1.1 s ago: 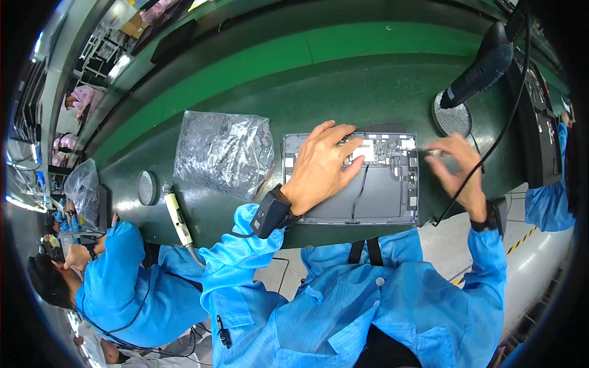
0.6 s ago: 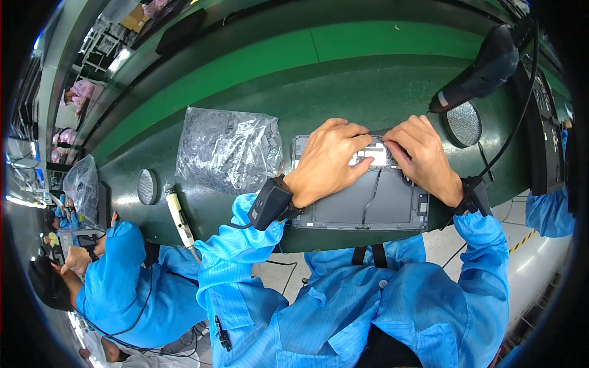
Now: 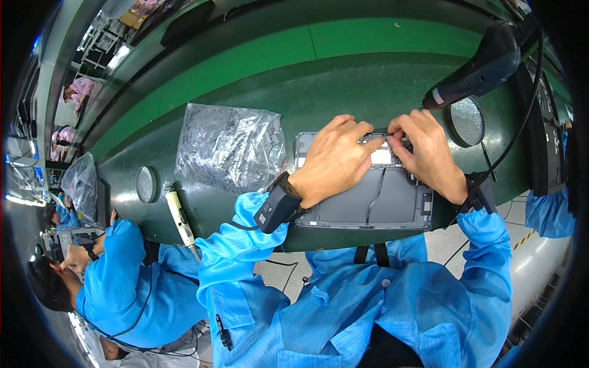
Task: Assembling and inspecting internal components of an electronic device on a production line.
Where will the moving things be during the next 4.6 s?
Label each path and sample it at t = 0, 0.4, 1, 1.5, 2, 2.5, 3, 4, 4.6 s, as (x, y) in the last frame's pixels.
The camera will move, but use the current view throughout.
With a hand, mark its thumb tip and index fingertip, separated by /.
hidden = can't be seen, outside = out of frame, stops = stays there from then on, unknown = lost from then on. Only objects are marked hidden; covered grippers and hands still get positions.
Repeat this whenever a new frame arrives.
left hand: (367, 155)/(380, 141) (366, 156)/(381, 140) (365, 156)/(379, 141) (364, 152)/(380, 139) (361, 156)/(381, 141) (360, 156)/(378, 139) (359, 157)/(379, 139) (347, 148)/(365, 134) (294, 160)/(289, 146)
right hand: (395, 140)/(397, 134) (396, 144)/(397, 139) (398, 150)/(392, 139) (398, 150)/(393, 140) (404, 154)/(393, 141) (409, 157)/(395, 139) (410, 158)/(397, 143) (425, 150)/(420, 136) (419, 168)/(419, 148)

